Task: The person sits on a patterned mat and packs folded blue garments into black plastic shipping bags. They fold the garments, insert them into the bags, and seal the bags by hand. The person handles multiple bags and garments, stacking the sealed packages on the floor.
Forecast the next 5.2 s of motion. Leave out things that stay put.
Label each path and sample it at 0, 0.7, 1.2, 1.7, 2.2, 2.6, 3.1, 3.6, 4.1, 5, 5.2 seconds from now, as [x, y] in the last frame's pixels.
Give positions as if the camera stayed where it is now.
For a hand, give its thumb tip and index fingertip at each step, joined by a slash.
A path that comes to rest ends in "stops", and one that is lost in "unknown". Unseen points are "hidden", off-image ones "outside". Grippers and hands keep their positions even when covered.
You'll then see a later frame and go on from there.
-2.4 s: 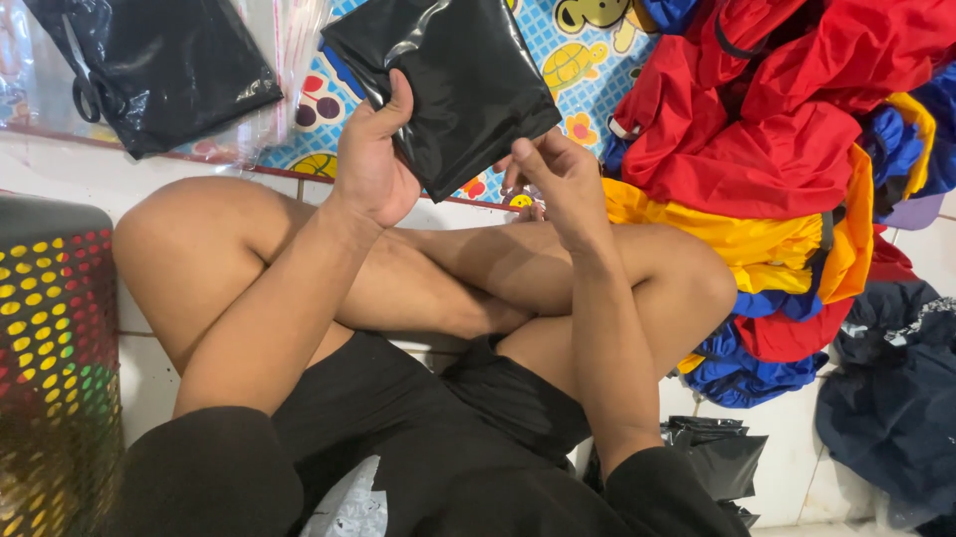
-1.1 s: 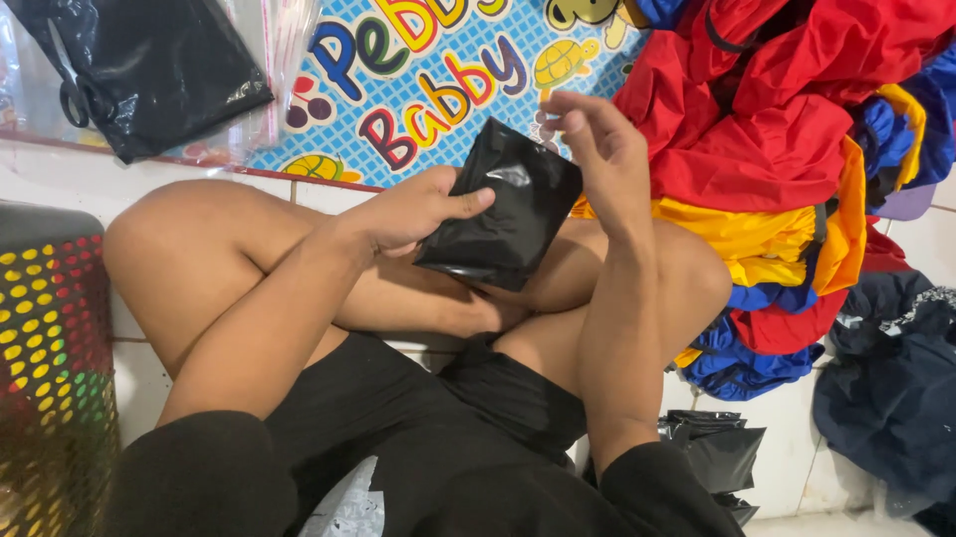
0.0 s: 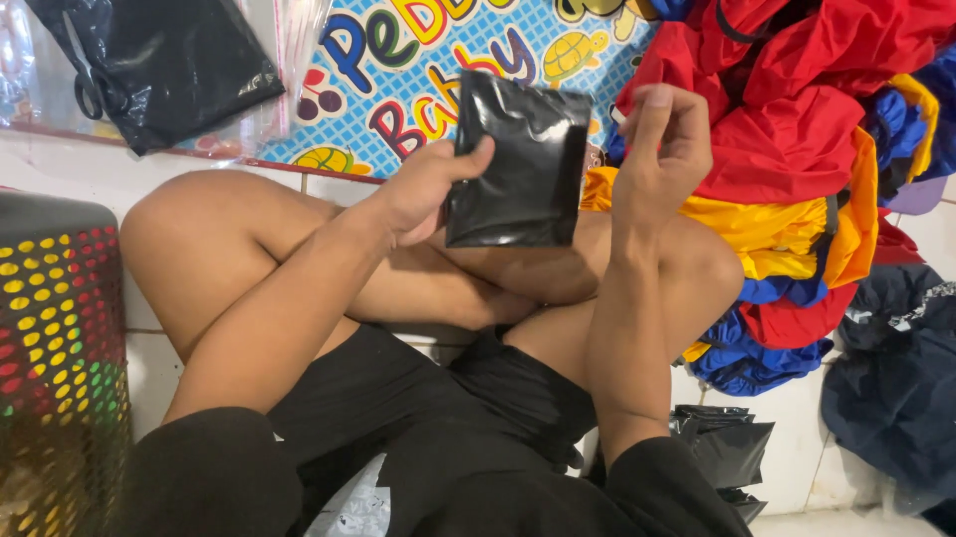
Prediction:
black plastic package: [518, 161] [444, 42] [446, 46] [452, 54] [458, 66] [468, 74] [489, 122] [539, 168] [515, 163] [642, 222] [787, 366]
left hand: [487, 144]/[500, 162] [396, 57]/[422, 50] [401, 55]/[431, 43] [415, 75]/[436, 62] [421, 76]/[452, 65] [424, 93]/[452, 76] [456, 119]/[484, 108] [507, 172]/[529, 173] [474, 146]/[494, 161] [602, 246]/[616, 216] [739, 362]/[771, 310]
right hand: [658, 96]/[644, 100] [504, 133]/[492, 140] [548, 111]/[531, 110] [584, 92]/[575, 113] [577, 91]/[568, 104] [569, 125]/[576, 118] [646, 111]/[615, 109] [630, 104]/[607, 115] [622, 93]/[576, 149] [767, 279]/[782, 252] [852, 418]/[859, 396]

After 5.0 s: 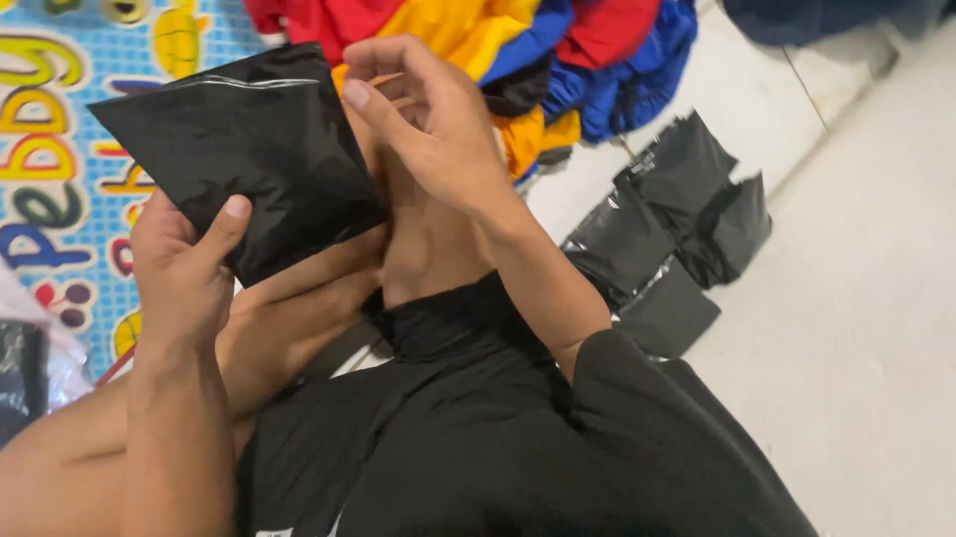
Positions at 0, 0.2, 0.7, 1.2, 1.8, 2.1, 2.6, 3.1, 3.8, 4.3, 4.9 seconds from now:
black plastic package: [251, 152] [490, 139] [593, 179] [583, 152] [564, 150] [556, 156] [578, 152] [567, 150] [558, 150] [567, 179] [568, 181]
black plastic package: [615, 246] [615, 246] [615, 246] [615, 246] [615, 246] [615, 246] [615, 246] [615, 246] [615, 246] [615, 246] [562, 158]
left hand: [237, 208]/[226, 170] [453, 176]/[437, 105] [574, 174]/[564, 160] [567, 153]/[587, 138] [566, 155]/[580, 144] [550, 162]/[568, 149] [555, 150]/[577, 139] [550, 156]/[573, 144] [547, 156]/[566, 142] [511, 104]/[486, 74] [522, 117]/[505, 97]
right hand: [354, 99]/[349, 61] [577, 125]/[571, 99] [622, 177]/[631, 178] [586, 170]/[598, 153] [524, 200]/[524, 191] [522, 196]/[518, 182] [582, 168]/[572, 173] [591, 148]/[605, 129] [564, 149]/[587, 131] [566, 169]/[593, 156] [570, 161]/[590, 145]

